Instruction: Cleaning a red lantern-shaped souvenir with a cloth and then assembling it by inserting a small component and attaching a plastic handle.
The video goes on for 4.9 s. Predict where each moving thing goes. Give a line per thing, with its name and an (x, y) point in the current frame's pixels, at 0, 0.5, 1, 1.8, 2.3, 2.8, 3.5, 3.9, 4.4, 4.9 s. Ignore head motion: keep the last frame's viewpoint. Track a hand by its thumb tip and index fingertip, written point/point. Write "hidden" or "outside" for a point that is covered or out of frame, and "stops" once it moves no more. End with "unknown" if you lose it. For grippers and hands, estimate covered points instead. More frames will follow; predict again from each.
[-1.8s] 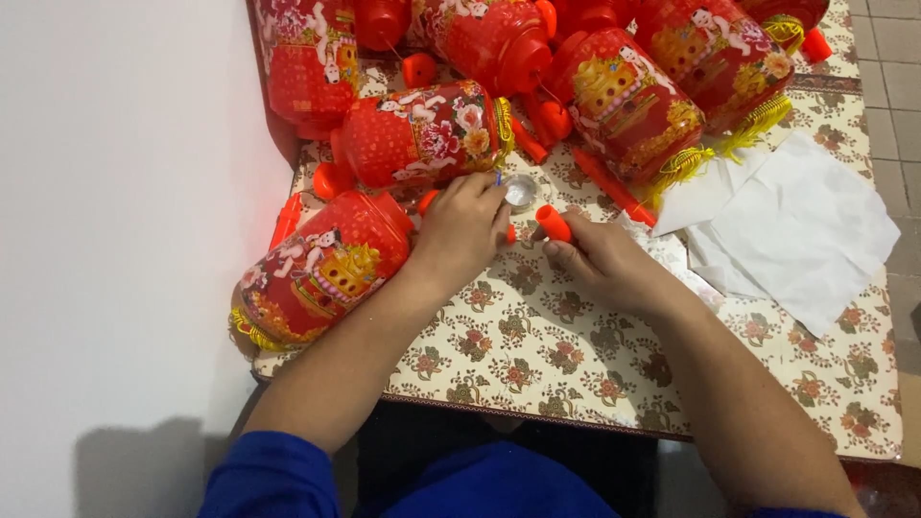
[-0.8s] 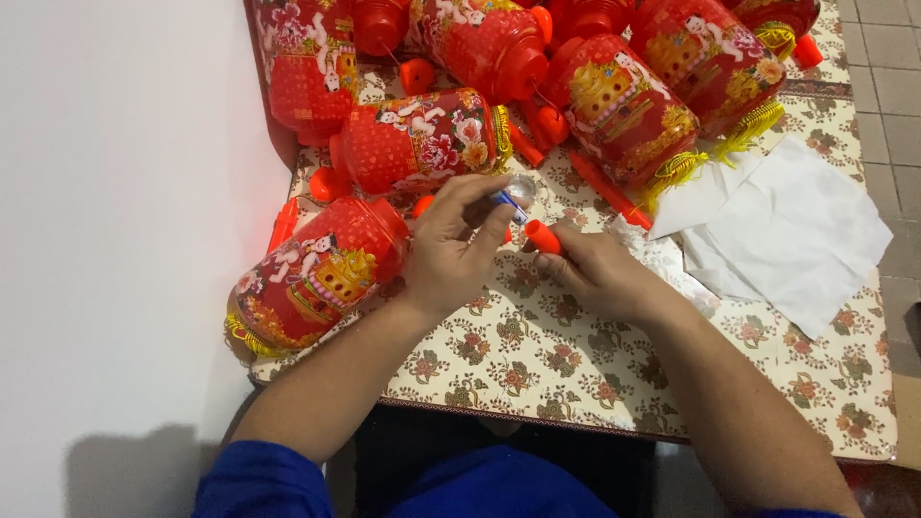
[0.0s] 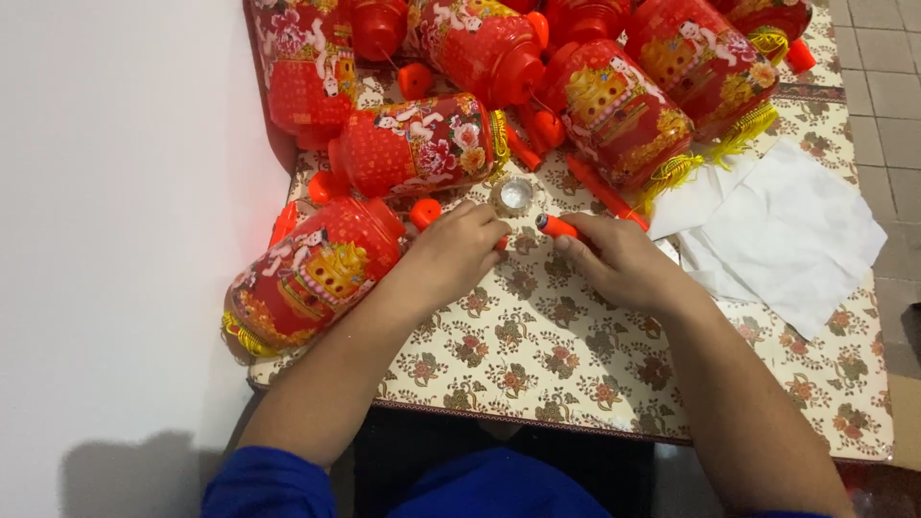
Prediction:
red plastic handle tube: (566, 232) (564, 247) (561, 244) (569, 249) (571, 253) stops
small red handle screw cap: (499, 243) (526, 244) (519, 237) (522, 238) (524, 247) (522, 249) (525, 251) stops
left hand: (493, 257)/(502, 235) (531, 254)/(534, 234) (525, 241)/(527, 227) (535, 252)/(538, 228) (537, 256)/(545, 237) (534, 256)/(539, 240) (538, 259)/(543, 244) stops
right hand: (557, 238)/(550, 235) (542, 255)/(540, 236) (541, 254)/(536, 220) (543, 264)/(553, 228) (547, 264)/(552, 243) (549, 259)/(550, 247) (554, 253)/(549, 253) (552, 267)/(553, 249) (548, 252)/(546, 254) (545, 269)/(547, 252)

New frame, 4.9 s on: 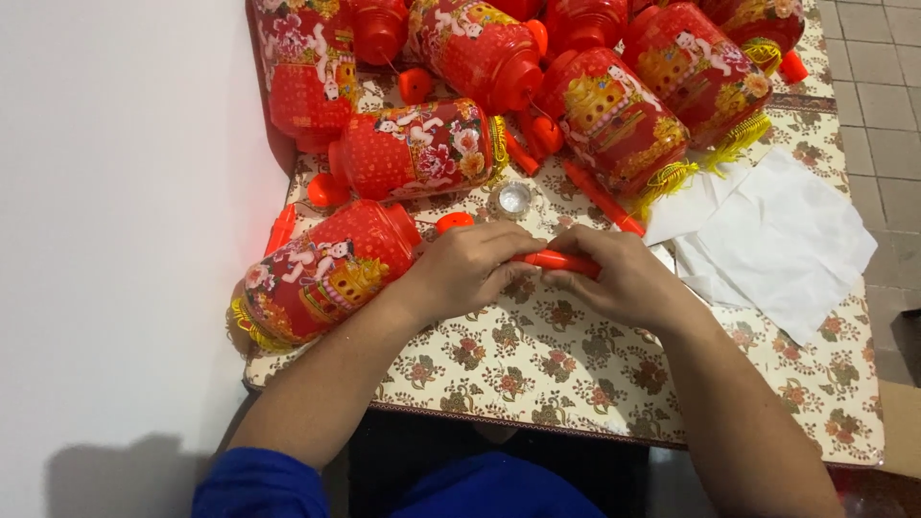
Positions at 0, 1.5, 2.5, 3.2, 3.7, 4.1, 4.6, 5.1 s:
red printed lantern with yellow tassel: (328, 272) (328, 272) (501, 251) (487, 251) (385, 254) (332, 269) stops
red plastic handle tube: (568, 262) (577, 234) (587, 222) (583, 227) (556, 263) (551, 278) (555, 280) (555, 269)
small red handle screw cap: (530, 258) (546, 220) (584, 190) (576, 198) (530, 254) (524, 276) hidden hidden
left hand: (539, 267)/(540, 250) (507, 288)/(505, 211) (480, 246)/(475, 156) (482, 242)/(482, 147) (399, 291)/(429, 193) (555, 298)/(549, 258) (533, 261)/(512, 278) (520, 245)/(504, 272)
right hand: (544, 273)/(546, 257) (576, 240)/(558, 236) (596, 232)/(563, 231) (589, 229)/(555, 235) (552, 262)/(543, 277) (542, 282)/(535, 293) (537, 287)/(521, 282) (539, 268)/(534, 261)

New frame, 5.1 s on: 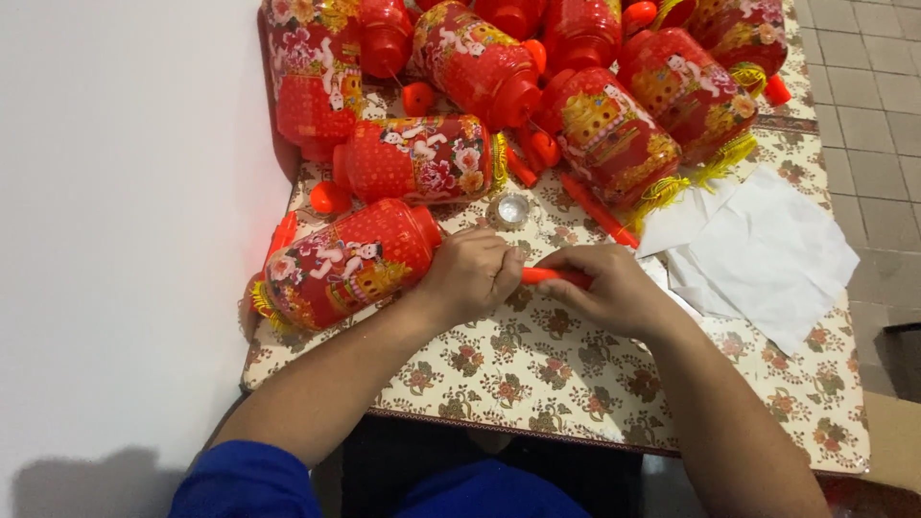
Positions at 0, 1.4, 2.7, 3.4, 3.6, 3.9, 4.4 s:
red plastic handle tube: (554, 276) (549, 275) (552, 271) (543, 269) (551, 267) (553, 265) (571, 253)
left hand: (520, 253)/(504, 279) (517, 244)/(500, 273) (512, 238)/(495, 268) (512, 235)/(494, 266) (512, 233)/(494, 264) (511, 230)/(493, 265) (513, 234)/(528, 222)
right hand: (538, 275)/(534, 269) (533, 276)/(522, 260) (537, 277)/(539, 255) (534, 267)/(530, 256) (533, 275)/(532, 249) (541, 263)/(536, 252) (558, 257)/(567, 241)

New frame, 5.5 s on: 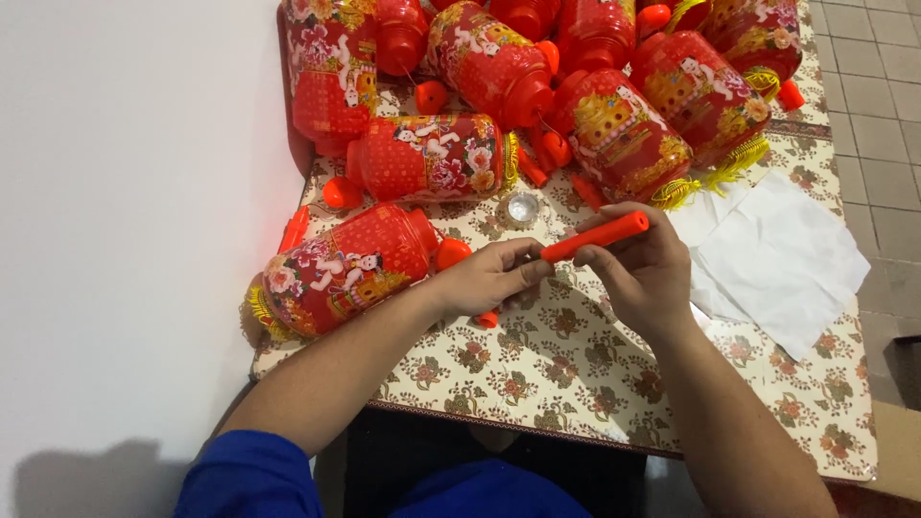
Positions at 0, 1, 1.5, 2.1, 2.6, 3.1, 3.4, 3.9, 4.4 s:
red plastic handle tube: (594, 236) (575, 251) (576, 249) (552, 265) (552, 266) (552, 262) (549, 263) (552, 265) (578, 247)
blue battery: hidden (529, 276) (506, 254) (499, 221) (504, 231) (505, 229) (520, 230) (541, 232) (559, 234)
orange and black battery: hidden (549, 253) (548, 256) (520, 228) (532, 238) hidden hidden hidden hidden
small red handle screw cap: (486, 318) (486, 318) (486, 318) (486, 318) (486, 318) (486, 318) (486, 318) (486, 318) (489, 297)
left hand: (549, 268)/(552, 281) (538, 255)/(556, 284) (547, 266)/(550, 272) (513, 228)/(528, 219) (528, 233)/(534, 215) (515, 226)/(535, 219) (523, 229)/(536, 222) (546, 255)/(541, 237) (492, 320)/(523, 259)
right hand: (583, 248)/(607, 211) (550, 265)/(549, 256) (554, 266)/(553, 258) (537, 277)/(539, 281) (537, 279)/(537, 285) (540, 272)/(540, 281) (538, 275)/(537, 277) (535, 277)/(539, 281) (562, 261)/(559, 248)

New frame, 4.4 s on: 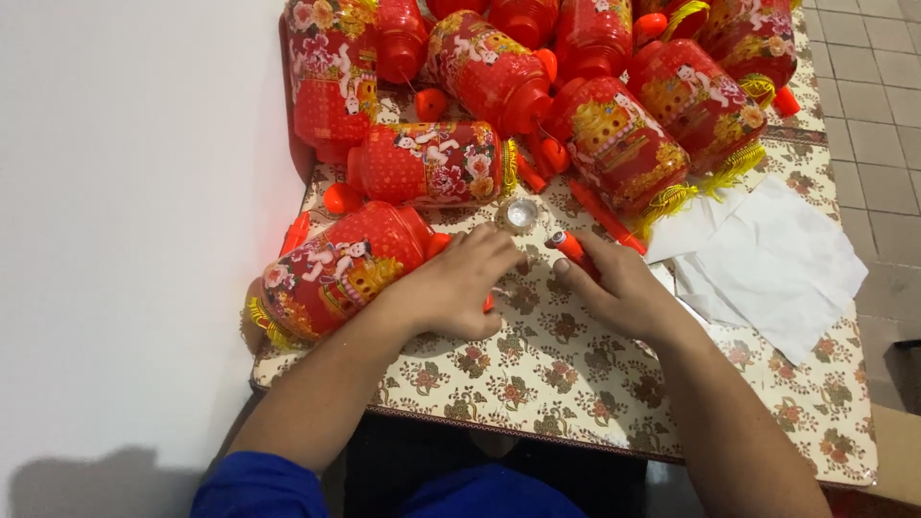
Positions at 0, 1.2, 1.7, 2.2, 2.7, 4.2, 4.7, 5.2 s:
red plastic handle tube: (576, 252) (562, 276) (564, 275) (566, 279) (565, 272) stops
small red handle screw cap: (488, 302) (516, 268) (528, 269) stops
left hand: (491, 325)/(521, 264) (525, 276)/(531, 257) (532, 275)/(533, 263) (536, 281)/(539, 264) (531, 276)/(537, 258) (535, 276)/(540, 257) (538, 268)/(542, 246) (538, 271)/(543, 248)
right hand: (561, 266)/(557, 253) (539, 283)/(535, 256) (546, 286)/(539, 256) (552, 296)/(557, 267) (556, 286)/(554, 265) (551, 288)/(553, 267) (550, 281)/(554, 255) (553, 275)/(557, 259)

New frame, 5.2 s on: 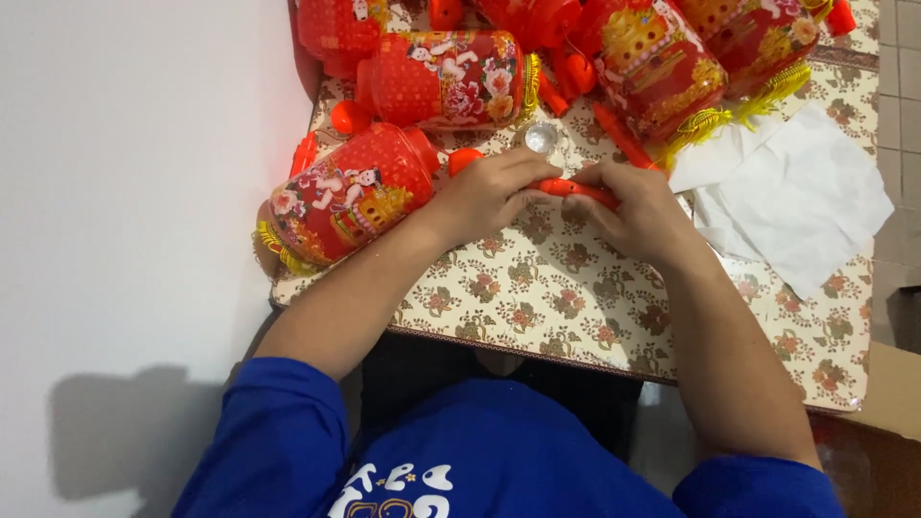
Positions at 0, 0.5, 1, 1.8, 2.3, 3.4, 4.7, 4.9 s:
red printed lantern with yellow tassel: (350, 194) (350, 194) (350, 194) (350, 194) (350, 194) (350, 194) (510, 183) (507, 184)
red plastic handle tube: (581, 191) (589, 188) (583, 188) (586, 189) (583, 189) (577, 195) (627, 174) (631, 173)
small red handle screw cap: (545, 186) (547, 180) (548, 181) (550, 182) (549, 184) (556, 191) (631, 139) (634, 139)
left hand: (554, 195)/(561, 172) (554, 192)/(561, 170) (552, 190)/(559, 169) (554, 190)/(559, 170) (551, 196)/(561, 172) (557, 203)/(560, 186) (502, 157)/(505, 78) (496, 155)/(500, 79)
right hand: (569, 201)/(575, 185) (567, 199)/(581, 169) (568, 195)/(574, 179) (569, 200)/(572, 182) (566, 201)/(569, 186) (579, 196)/(572, 206) (638, 172)/(599, 186) (646, 173)/(601, 188)

